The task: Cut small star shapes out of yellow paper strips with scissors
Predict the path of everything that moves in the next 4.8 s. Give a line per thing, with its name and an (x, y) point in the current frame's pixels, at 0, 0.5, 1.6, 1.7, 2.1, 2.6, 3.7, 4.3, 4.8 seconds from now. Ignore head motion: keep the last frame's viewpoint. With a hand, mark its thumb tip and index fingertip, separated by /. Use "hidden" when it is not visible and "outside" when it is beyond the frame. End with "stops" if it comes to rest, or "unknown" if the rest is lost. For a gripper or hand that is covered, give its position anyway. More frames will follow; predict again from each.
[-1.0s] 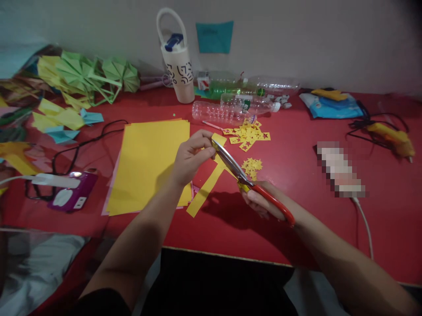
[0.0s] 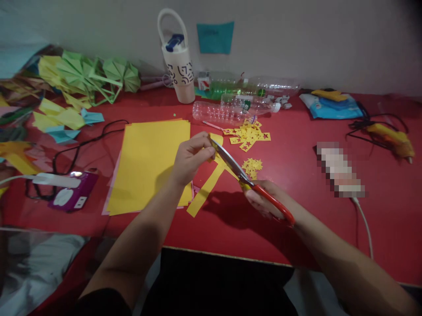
red-handled scissors: (245, 179) (258, 166) (268, 161) (266, 160) (254, 165) (265, 158) (249, 174) stops
yellow paper strip with star cutouts: (216, 142) (214, 158) (233, 181) (234, 180) (232, 191) (240, 185) (221, 160) stops
left hand: (214, 148)/(211, 161) (217, 154)/(207, 164) (237, 180)/(238, 173) (236, 179)/(237, 172) (241, 177)/(240, 169) (234, 155)/(229, 149) (220, 147)/(215, 152) stops
right hand: (237, 193)/(256, 201) (250, 174)/(260, 190) (241, 180)/(254, 179) (240, 178)/(252, 178) (233, 183)/(241, 183) (246, 178)/(254, 187) (243, 190)/(256, 195) (241, 190)/(255, 195) (240, 186)/(255, 194)

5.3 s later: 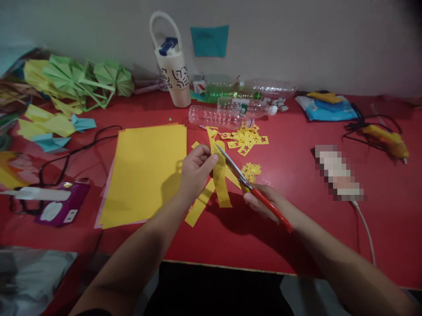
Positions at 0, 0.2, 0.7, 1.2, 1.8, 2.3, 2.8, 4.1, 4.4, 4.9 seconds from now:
yellow paper strip with star cutouts: (219, 169) (219, 169) (219, 169) (219, 169) (221, 162) (220, 160) (220, 160) (205, 152) stops
left hand: (218, 155)/(213, 161) (218, 155)/(212, 161) (218, 156)/(212, 162) (219, 156)/(213, 161) (216, 156)/(211, 167) (222, 157)/(217, 174) (220, 157)/(217, 173) (207, 148)/(202, 151) (212, 150)/(208, 153) (213, 154)/(208, 157)
right hand: (238, 197)/(256, 202) (237, 196)/(256, 202) (237, 196)/(255, 201) (237, 195)/(255, 201) (244, 197)/(254, 207) (239, 198)/(248, 207) (236, 196)/(251, 211) (235, 197)/(252, 204) (236, 196)/(252, 203) (237, 200)/(255, 204)

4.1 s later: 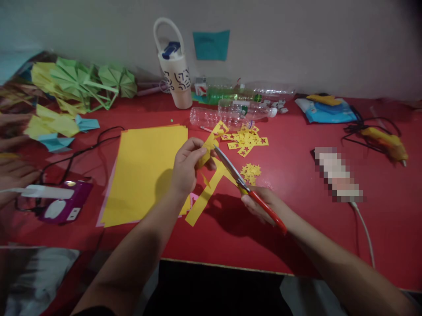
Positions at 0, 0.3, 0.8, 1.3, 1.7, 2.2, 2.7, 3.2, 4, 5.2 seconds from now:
yellow paper strip with star cutouts: (206, 153) (205, 152) (206, 154) (206, 155) (206, 155) (206, 155) (206, 154) (205, 154) (205, 159) (214, 167)
left hand: (208, 149)/(203, 151) (213, 150)/(209, 154) (213, 154)/(209, 157) (213, 155)/(209, 159) (214, 154)/(209, 159) (214, 154)/(209, 159) (213, 155)/(209, 159) (213, 156)/(209, 159) (211, 152)/(208, 161) (217, 155)/(208, 168)

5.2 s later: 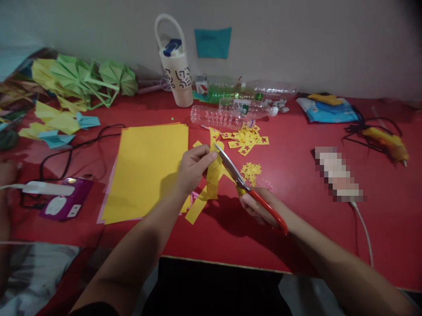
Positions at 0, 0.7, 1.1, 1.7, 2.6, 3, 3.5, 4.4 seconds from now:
yellow paper strip with star cutouts: (214, 165) (214, 165) (209, 152) (208, 150) (206, 151) (207, 148) (208, 149) (210, 151)
left hand: (218, 153)/(209, 166) (217, 155)/(207, 165) (213, 148)/(210, 151) (210, 147)/(209, 143) (208, 147)/(205, 142) (207, 146)/(204, 142) (208, 147)/(204, 141) (213, 151)/(209, 144)
right hand: (235, 195)/(248, 209) (235, 196)/(255, 206) stops

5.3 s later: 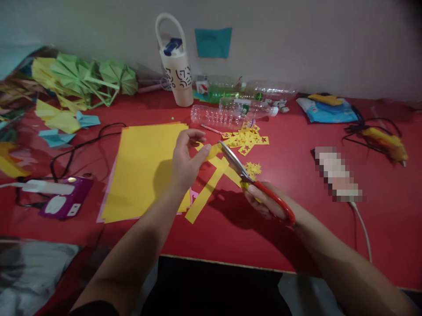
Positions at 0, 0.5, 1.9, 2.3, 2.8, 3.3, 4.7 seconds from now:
yellow paper strip with star cutouts: (214, 150) (213, 139) (205, 145) (205, 145) (206, 145) (205, 144) (200, 148)
left hand: (210, 146)/(205, 141) (217, 142)/(214, 157) (215, 150)/(211, 157) (215, 151)/(212, 156) (215, 152)/(211, 156) (213, 153)/(209, 156) (212, 149)/(214, 159)

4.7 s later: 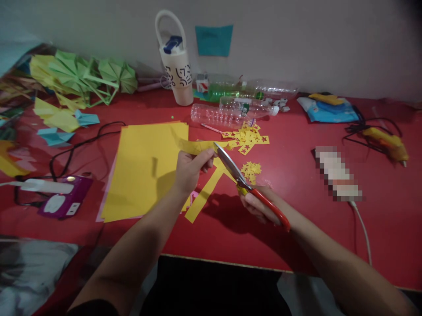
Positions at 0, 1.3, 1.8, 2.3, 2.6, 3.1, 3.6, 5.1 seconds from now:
yellow paper strip with star cutouts: (200, 147) (194, 153) (194, 153) (203, 141) (203, 139) (206, 139) (207, 140) (211, 143)
left hand: (212, 148)/(215, 158) (217, 150)/(218, 159) (217, 149)/(217, 160) (211, 148)/(210, 156) (207, 146)/(206, 153) stops
right hand: (240, 194)/(250, 207) (235, 195)/(249, 207) (233, 196)/(250, 207) (233, 198)/(252, 206) (231, 198)/(251, 207) (238, 200)/(255, 205) (235, 199)/(256, 205) (239, 197)/(254, 206)

